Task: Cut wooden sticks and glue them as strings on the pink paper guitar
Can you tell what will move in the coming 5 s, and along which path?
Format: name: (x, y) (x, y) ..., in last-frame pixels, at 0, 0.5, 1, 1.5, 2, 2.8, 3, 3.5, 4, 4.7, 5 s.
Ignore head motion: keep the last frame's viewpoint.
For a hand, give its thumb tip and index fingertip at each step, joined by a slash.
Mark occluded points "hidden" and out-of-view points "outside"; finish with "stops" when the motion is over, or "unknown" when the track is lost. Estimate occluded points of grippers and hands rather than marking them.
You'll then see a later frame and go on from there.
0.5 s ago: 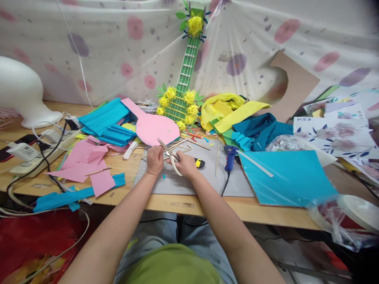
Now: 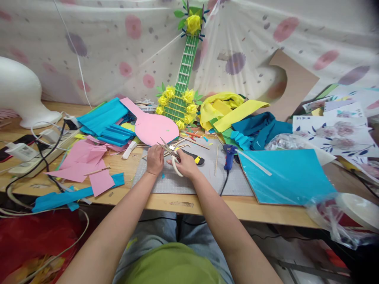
black and yellow utility knife: (193, 158) (193, 158) (193, 158) (193, 158) (193, 158) (198, 145) (198, 146) (196, 147) (198, 144) stops
white-handled scissors: (172, 153) (172, 153) (179, 148) (205, 143) (201, 142) (204, 141) (205, 141) stops
left hand: (163, 150)/(165, 150) (164, 149)/(166, 152) (164, 148)/(165, 147) (167, 149)/(166, 148) (168, 151)/(165, 155) (163, 149)/(164, 148) (166, 152)/(168, 150) (173, 162)/(171, 149) (168, 154)/(169, 155) (173, 151)/(174, 151) (172, 152)/(170, 152)
right hand: (170, 160)/(175, 158) (170, 160)/(176, 159) (178, 153)/(184, 155) (202, 150)/(205, 149) (204, 146)/(207, 143) (196, 149)/(202, 144) (196, 150)/(203, 145) (197, 154)/(199, 147) (198, 149)/(201, 145) stops

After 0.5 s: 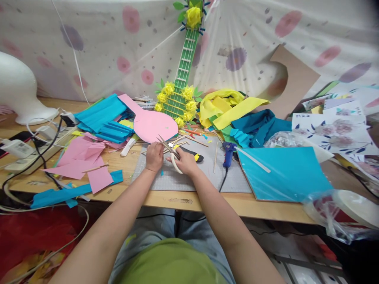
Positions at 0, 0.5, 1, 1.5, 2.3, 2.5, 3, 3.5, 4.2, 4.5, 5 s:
black and yellow utility knife: (191, 155) (191, 155) (191, 155) (191, 155) (197, 143) (197, 144) (195, 144) (198, 141) stops
white-handled scissors: (171, 151) (178, 145) (204, 140) (200, 139) (203, 139) (204, 139) stops
bundle of wooden sticks: hidden hidden hidden hidden (175, 144) (175, 144) (175, 144) (176, 143) (178, 142) (178, 143) (170, 125)
left hand: (163, 147)/(165, 149) (163, 145)/(164, 145) (166, 146)/(165, 146) (167, 148)/(164, 153) (162, 147)/(163, 146) (165, 149)/(167, 148) (172, 160)/(170, 147) (166, 152)/(167, 153) (172, 148)/(173, 149) (171, 149)/(169, 150) (172, 134)/(173, 132)
right hand: (169, 158)/(175, 156) (177, 151)/(183, 153) (201, 147)/(204, 146) (203, 143)/(207, 141) (195, 147)/(201, 141) (195, 148)/(202, 142) (196, 151)/(198, 145) (198, 146)/(200, 143) stops

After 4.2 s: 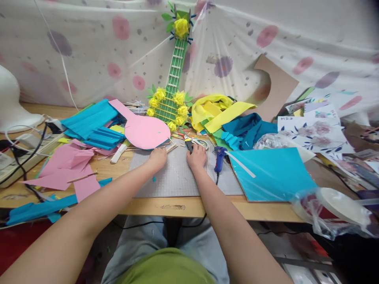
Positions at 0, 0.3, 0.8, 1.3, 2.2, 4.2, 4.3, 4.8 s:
pink paper guitar: (146, 131) (146, 131) (146, 131) (146, 131) (146, 131) hidden (151, 133) (160, 152)
bundle of wooden sticks: (170, 148) (170, 148) (161, 131) (166, 147) (177, 149) (188, 149) (187, 150) (183, 141)
left hand: (164, 154)/(166, 154) (163, 154)/(161, 155) (164, 139)/(165, 137) (170, 150)/(170, 150) (177, 159)/(178, 160) unknown
right hand: (191, 151)/(192, 147) (191, 151)/(192, 147) (190, 150)/(193, 146) (188, 149)/(186, 147) (175, 151)/(175, 148) (182, 152)/(183, 150) (182, 151)/(183, 149) (183, 146)/(179, 142)

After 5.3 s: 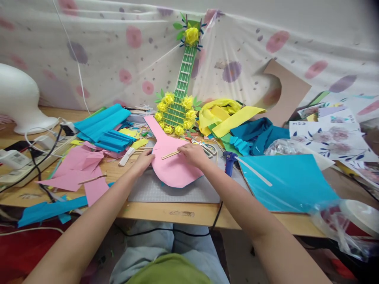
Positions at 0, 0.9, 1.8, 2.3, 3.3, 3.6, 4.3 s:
left hand: (155, 156)/(158, 150) (166, 149)/(168, 147) (178, 165)/(175, 164) (174, 168)/(172, 165) (173, 164)/(170, 159) (175, 164)/(172, 160) (180, 163)/(176, 159)
right hand: (182, 152)/(179, 152) (180, 155)/(176, 154) (184, 155)/(180, 152) (189, 157)/(185, 157) (195, 163)/(192, 164) (197, 148)/(192, 148) (186, 153)/(184, 150)

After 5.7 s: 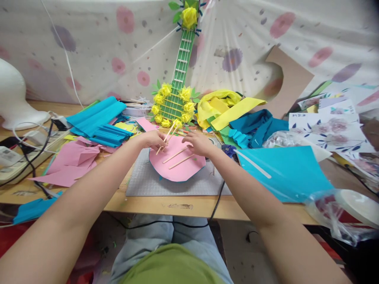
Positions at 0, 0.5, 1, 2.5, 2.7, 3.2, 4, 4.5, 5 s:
bundle of wooden sticks: (168, 137) (170, 141) (169, 141) (176, 152) (176, 152) (174, 150) (169, 149) (169, 150) hidden
left hand: (169, 148)/(167, 145) (171, 152)/(169, 149) (171, 154)/(168, 150) (173, 161)/(171, 157) (174, 162)/(169, 157) (173, 159)/(170, 154) (172, 155)/(171, 154) (174, 151)/(175, 151) (174, 155)/(173, 151)
right hand: (189, 145)/(184, 144) (193, 146)/(189, 147) (188, 154)/(186, 153) (194, 147)/(188, 148) (193, 148)/(188, 149) (194, 149)/(191, 151) (183, 146)/(181, 146) (181, 141)/(178, 141) (195, 130)/(192, 129)

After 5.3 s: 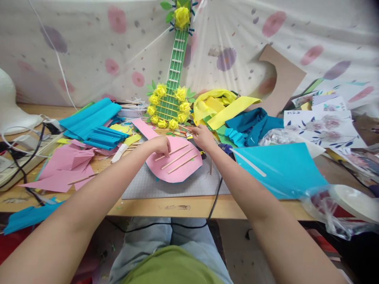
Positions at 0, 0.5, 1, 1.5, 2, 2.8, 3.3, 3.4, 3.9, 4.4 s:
thin wooden stick: (186, 129) (184, 132) (181, 133) (175, 133) (163, 146) (164, 149) (168, 146) stops
left hand: (169, 158)/(170, 155) (167, 157)/(168, 154) (167, 157)/(168, 154) (161, 147)/(159, 144) (150, 144)/(146, 143) (149, 145)/(144, 144) (153, 146)/(149, 147) (156, 147)/(153, 147) (146, 136)/(143, 138) (143, 134)/(139, 135)
right hand: (193, 133)/(190, 132) (192, 135)/(188, 134) (190, 136)/(186, 136) (186, 135)/(183, 135) (172, 141)/(170, 142) (175, 143)/(170, 143) (184, 137)/(179, 137) (184, 138)/(179, 137) (180, 126)/(178, 125) (170, 78)/(173, 83)

